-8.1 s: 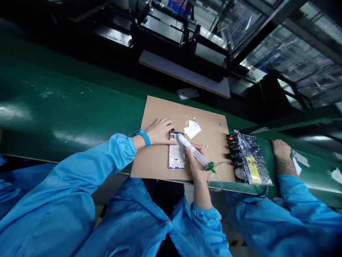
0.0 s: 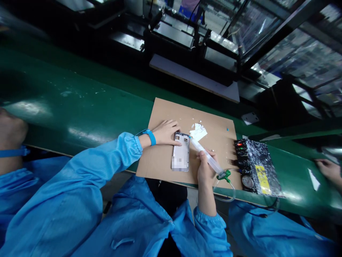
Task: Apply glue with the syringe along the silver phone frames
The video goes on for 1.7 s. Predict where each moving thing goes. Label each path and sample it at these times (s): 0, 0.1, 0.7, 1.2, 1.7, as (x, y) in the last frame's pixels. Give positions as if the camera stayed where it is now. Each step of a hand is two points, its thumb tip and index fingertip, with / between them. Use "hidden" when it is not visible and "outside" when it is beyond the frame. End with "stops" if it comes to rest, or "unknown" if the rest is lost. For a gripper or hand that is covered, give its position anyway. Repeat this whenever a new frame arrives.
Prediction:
silver phone frame: (181, 152) (175, 148) (158, 76) stops
left hand: (180, 145)/(179, 134) (177, 139)/(176, 127) (153, 103)/(151, 98) (162, 113)/(158, 103) (162, 113)/(158, 103)

